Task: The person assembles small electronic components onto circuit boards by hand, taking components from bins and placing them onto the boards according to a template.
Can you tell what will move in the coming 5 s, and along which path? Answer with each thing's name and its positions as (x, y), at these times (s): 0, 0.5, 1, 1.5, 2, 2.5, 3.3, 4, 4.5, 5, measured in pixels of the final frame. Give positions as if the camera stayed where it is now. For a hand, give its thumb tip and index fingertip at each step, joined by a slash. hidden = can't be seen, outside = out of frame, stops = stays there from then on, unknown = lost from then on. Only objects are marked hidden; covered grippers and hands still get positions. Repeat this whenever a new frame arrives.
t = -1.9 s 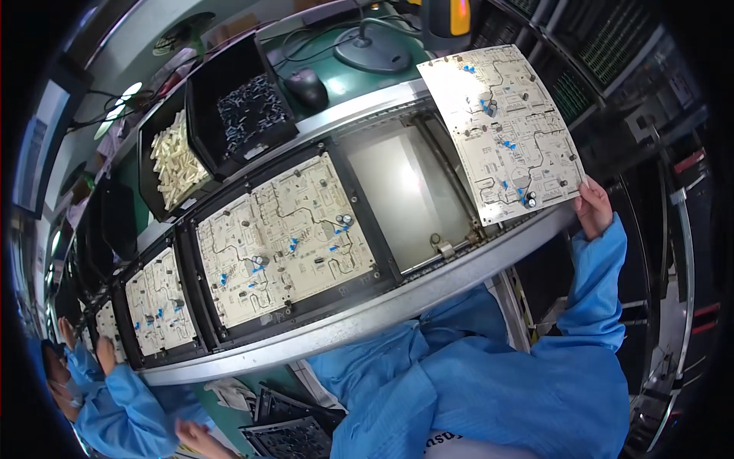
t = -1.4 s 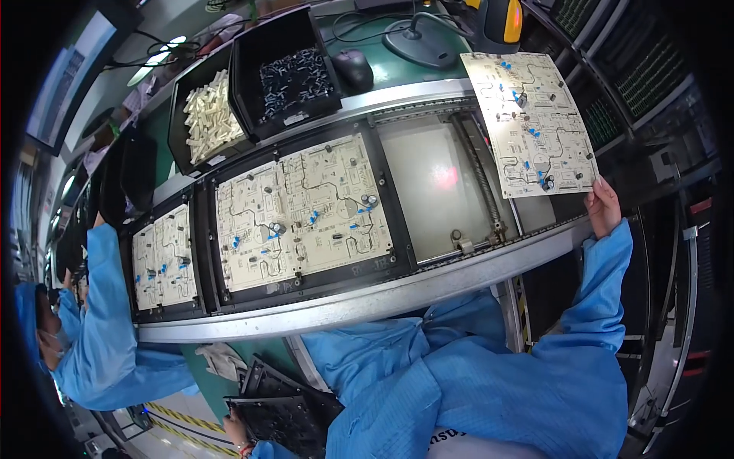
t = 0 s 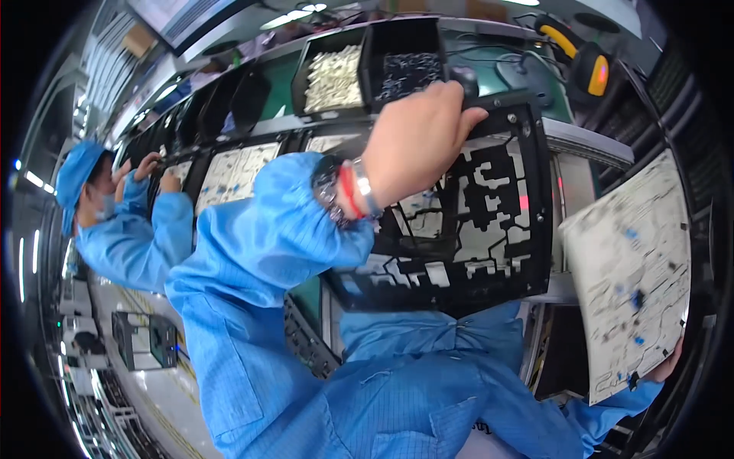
cream circuit board: (634, 275) (474, 232) (448, 208) (520, 226) (556, 193) (548, 189) (542, 197) stops
black board carrier tray: (447, 212) (428, 209) (446, 206) (509, 228) (550, 197) (543, 193) (539, 201) stops
black board carrier tray: (163, 340) (163, 340) (163, 340) (163, 340) (163, 340) (163, 340) (163, 340) outside outside (243, 414)
left hand: (480, 119)/(452, 110) (490, 124)/(464, 117) (495, 123)/(473, 114) (433, 88)/(424, 68) (484, 182)/(480, 159) (483, 193)/(468, 160) (244, 419)/(235, 423) outside outside (292, 409)/(265, 414)
right hand: (678, 346)/(674, 322) (590, 153)/(569, 157) (536, 154)/(541, 129) (599, 209)/(590, 191) (611, 196)/(604, 194) (599, 184)/(599, 180) (558, 209)/(557, 183) (514, 149)/(499, 124) (516, 162)/(500, 145) (542, 219)/(530, 197)

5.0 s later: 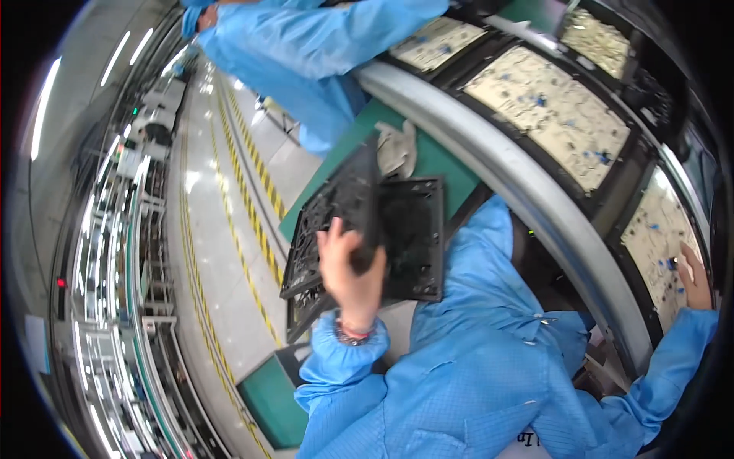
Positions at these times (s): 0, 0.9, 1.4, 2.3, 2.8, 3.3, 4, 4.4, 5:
black board carrier tray: (336, 218) hidden hidden hidden hidden hidden hidden hidden (403, 137)
left hand: (363, 260)/(337, 244) (638, 223)/(659, 210) (634, 218)/(649, 208) (635, 206)/(652, 218) (656, 144)/(669, 147) (647, 146)/(664, 156) (644, 149)/(657, 154) (640, 150)/(654, 153) (638, 151)/(649, 157)
right hand: (672, 260)/(673, 237) (664, 277)/(678, 247) (670, 275)/(679, 248) (678, 325)/(686, 300) (679, 322)/(682, 311) (692, 205)/(693, 194) (706, 246)/(710, 243) (703, 228)/(705, 233) (699, 253)/(700, 261)

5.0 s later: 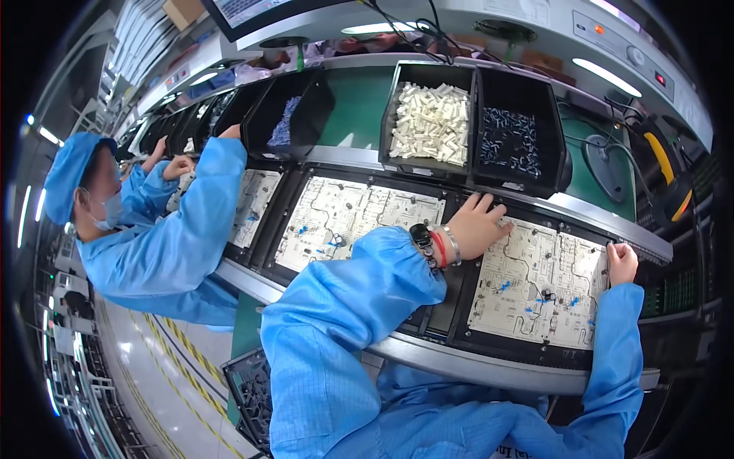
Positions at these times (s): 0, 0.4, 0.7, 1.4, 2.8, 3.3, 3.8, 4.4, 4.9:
small white connector: hidden hidden hidden hidden hidden hidden hidden (490, 157) (487, 138)
small black component: hidden hidden hidden (521, 182) hidden (526, 288) stops
small black component: hidden hidden hidden hidden hidden hidden hidden (594, 174) (579, 290)
left hand: (492, 233)/(509, 226) (489, 151)/(495, 147) (446, 110)/(448, 106) (476, 133)/(476, 127) (554, 267)/(565, 244) (559, 260)/(573, 239) (565, 264)/(574, 258) (487, 155)/(487, 150) (483, 143)/(485, 131)
right hand: (610, 245)/(614, 250) (561, 186)/(548, 157) (507, 136)/(503, 114) (533, 189)/(527, 180) (588, 181)/(579, 173) (597, 194)/(596, 187) (545, 161)/(540, 156) (602, 178)/(594, 172) (586, 298)/(583, 290)

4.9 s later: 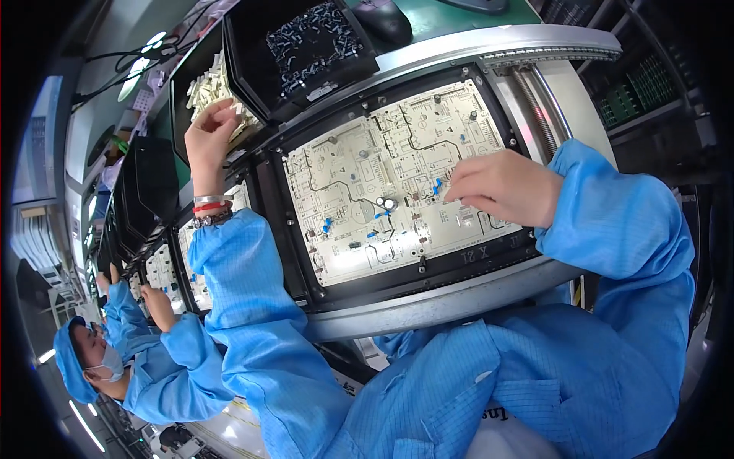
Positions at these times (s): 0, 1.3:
small white connector: (236, 108) (228, 123)
small black component: (446, 201) (442, 222)
left hand: (234, 118)/(231, 103) (215, 122)/(221, 104)
right hand: (467, 205)/(453, 199) (453, 224)/(452, 219)

